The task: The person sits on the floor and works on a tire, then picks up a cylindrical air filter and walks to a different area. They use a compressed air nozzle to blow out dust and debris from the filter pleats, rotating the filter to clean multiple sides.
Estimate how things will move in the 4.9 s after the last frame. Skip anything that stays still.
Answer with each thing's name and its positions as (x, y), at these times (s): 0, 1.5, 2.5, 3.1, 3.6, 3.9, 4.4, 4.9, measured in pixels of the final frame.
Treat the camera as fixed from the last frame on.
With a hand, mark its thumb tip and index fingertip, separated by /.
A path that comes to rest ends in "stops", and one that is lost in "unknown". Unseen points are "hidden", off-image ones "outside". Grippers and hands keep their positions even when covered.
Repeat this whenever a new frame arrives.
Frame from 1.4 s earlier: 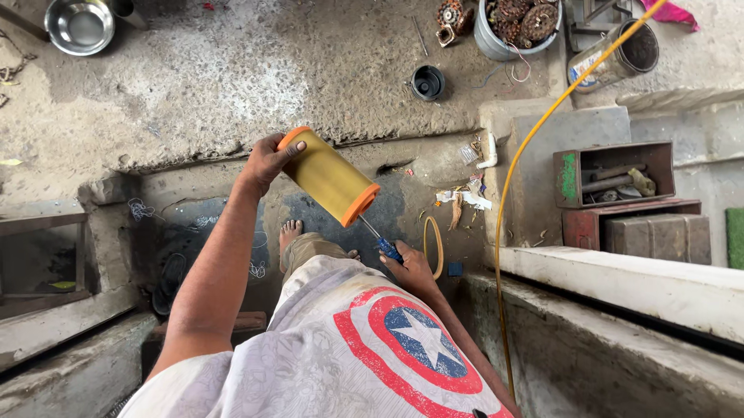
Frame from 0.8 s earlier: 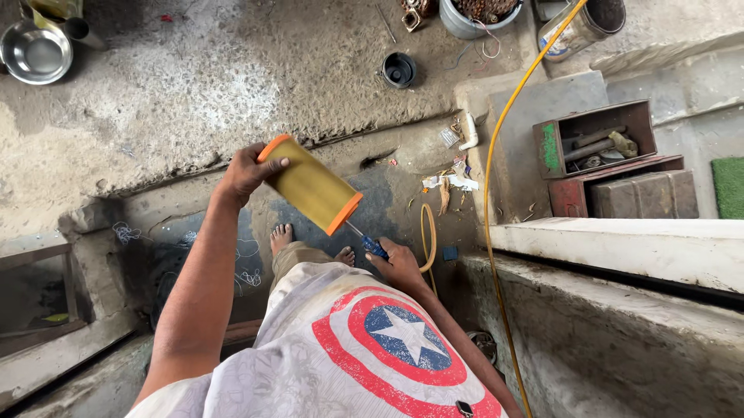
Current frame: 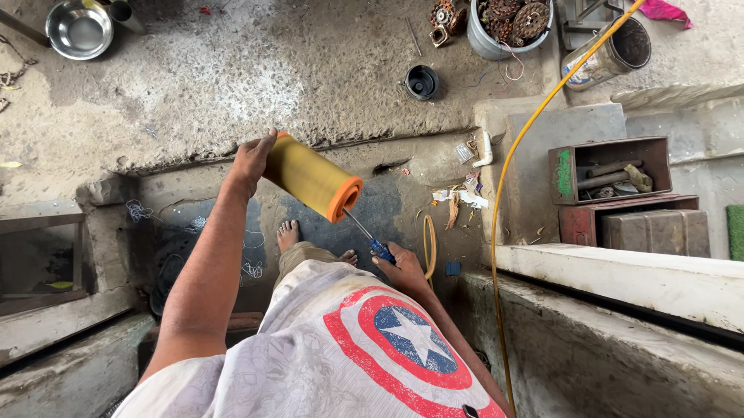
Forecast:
yellow cylindrical air filter with orange end caps: (310, 176) (342, 124) (369, 193) (342, 159) (345, 154) (341, 156) (339, 169) (332, 157)
blue air blow gun with metal nozzle on a yellow hose: (379, 248) (402, 247) (390, 244) (375, 226) (381, 222) (379, 219) (371, 228) (381, 233)
left hand: (275, 128)/(279, 141) (352, 116)/(328, 92) (339, 181)/(357, 150) (326, 127)/(330, 119) (325, 137)/(325, 116) (322, 141)/(315, 113) (316, 148)/(316, 122) (320, 126)/(314, 124)
right hand: (376, 259)/(379, 255) (398, 258)/(408, 261) (372, 240)/(372, 234) (370, 232)/(377, 217) (376, 229)/(385, 214) (376, 226)/(381, 211) (367, 234)/(373, 219) (379, 246)/(382, 230)

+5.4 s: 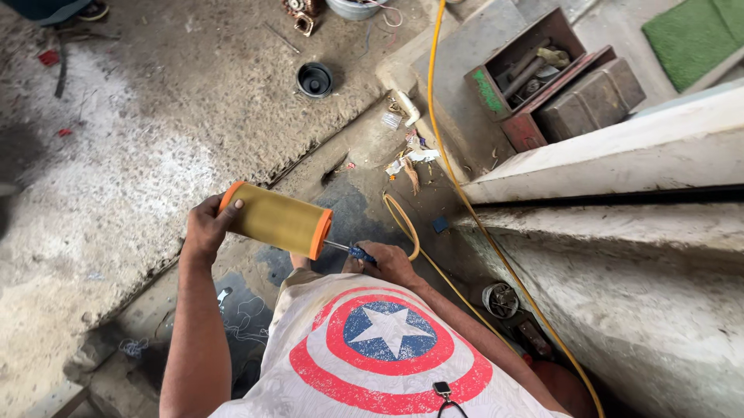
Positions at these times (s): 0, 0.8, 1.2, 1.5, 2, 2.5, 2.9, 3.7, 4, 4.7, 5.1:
yellow cylindrical air filter with orange end caps: (276, 219) (268, 213) (264, 212) (261, 212) (264, 215) (300, 218) (308, 224) (264, 214) (259, 215) (303, 223) (284, 212)
left hand: (240, 203)/(235, 199) (233, 194)/(230, 198) (233, 193)/(227, 192) (226, 190)/(224, 195) (224, 191)/(226, 200) (267, 207)/(268, 199) (280, 223)/(279, 201) (231, 200)/(228, 199) (217, 197)/(222, 205) (268, 217)/(267, 198) (255, 204)/(249, 196)

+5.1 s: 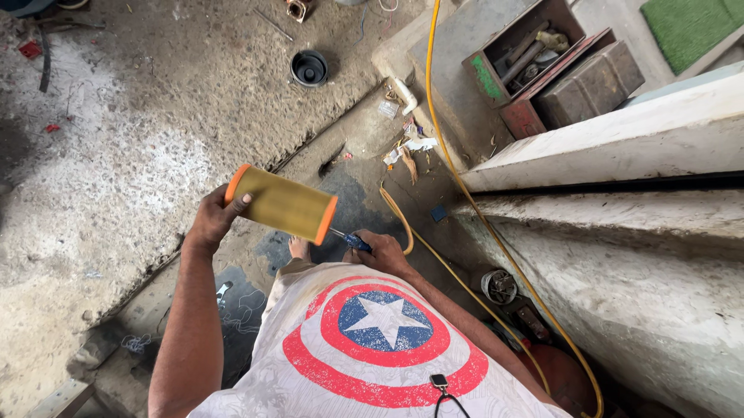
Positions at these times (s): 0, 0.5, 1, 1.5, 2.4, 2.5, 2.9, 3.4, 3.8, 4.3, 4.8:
yellow cylindrical air filter with orange end caps: (281, 204) (264, 205) (266, 202) (294, 204) (302, 191) (300, 187) (299, 189) (306, 184) (306, 186) (309, 183) (323, 184)
blue air blow gun with metal nozzle on a yellow hose: (355, 240) (355, 243) (358, 239) (349, 237) (370, 246) (396, 209) (366, 230) (384, 216) (371, 239) stops
left hand: (251, 197)/(245, 190) (222, 185)/(226, 193) (222, 183)/(225, 196) (276, 194)/(265, 185) (313, 184)/(294, 145) (313, 181)/(294, 144) (295, 176)/(292, 145) (294, 165)/(300, 140) (280, 158)/(306, 146) (292, 164)/(307, 147) (300, 176)/(314, 150)
right hand: (357, 252)/(353, 239) (356, 255)/(353, 241) (357, 251)/(354, 239) (346, 242)/(352, 232) (384, 228)/(382, 221) (386, 212)/(393, 209) (364, 223)/(369, 216) (365, 230)/(371, 224) (370, 235)/(377, 227) (380, 229)/(379, 226) (371, 240)/(372, 231)

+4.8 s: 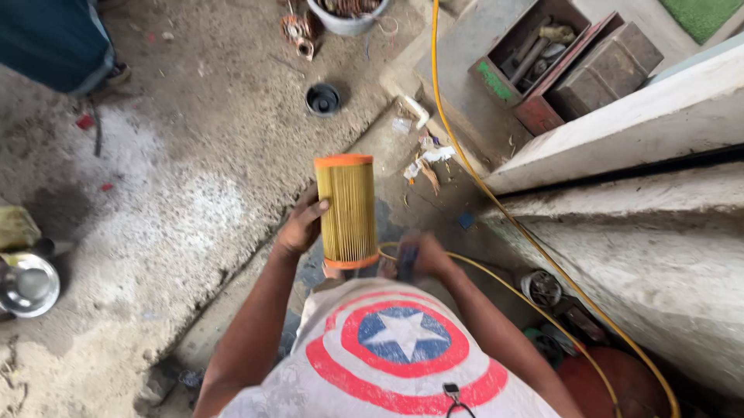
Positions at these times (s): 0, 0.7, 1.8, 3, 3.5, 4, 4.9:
yellow cylindrical air filter with orange end caps: (348, 211) (349, 222) (369, 249) (340, 302) (359, 313) (385, 309) (402, 295)
blue air blow gun with metal nozzle on a yellow hose: (406, 258) (420, 249) (422, 277) (418, 305) (435, 331) (444, 347) (459, 306)
left hand: (326, 207)/(335, 180) (335, 210)/(339, 184) (346, 233)/(360, 211) (307, 295)/(333, 269) (331, 301)/(354, 278) (366, 304)/(376, 274) (376, 292)/(389, 266)
right hand: (401, 259)/(401, 250) (413, 246)/(414, 246) (421, 278)/(419, 274) (407, 325)/(409, 319) (432, 335)/(427, 330) (443, 343)/(439, 334) (446, 312)/(446, 305)

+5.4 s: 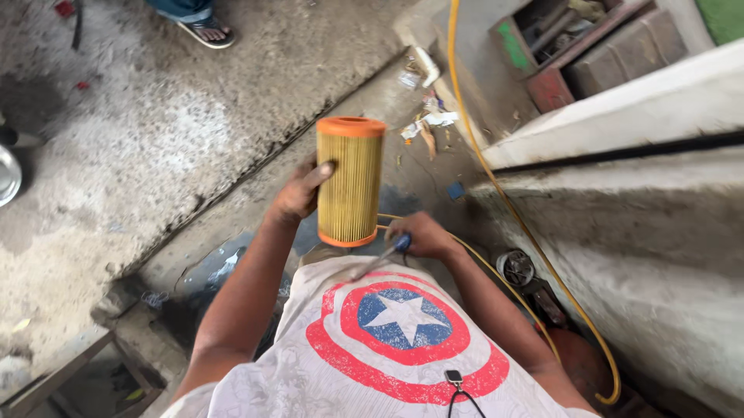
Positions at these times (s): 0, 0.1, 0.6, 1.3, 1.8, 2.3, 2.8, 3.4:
yellow cylindrical air filter with orange end caps: (349, 182) (335, 178) (281, 171) (352, 168) (427, 245) (467, 267) (469, 281) (471, 283)
blue air blow gun with metal nozzle on a yellow hose: (398, 245) (405, 197) (398, 184) (399, 242) (424, 311) (450, 326) hidden hidden
left hand: (325, 170)/(346, 153) (303, 156)/(330, 142) (248, 158)/(273, 131) (321, 180)/(323, 155) (422, 233)/(425, 219) (478, 262)/(467, 236) (473, 281)/(456, 246) (478, 282)/(458, 252)
right hand: (396, 237)/(399, 230) (387, 213)/(391, 206) (383, 205)/(391, 196) (391, 249)/(394, 247) (502, 337)/(490, 328) unknown

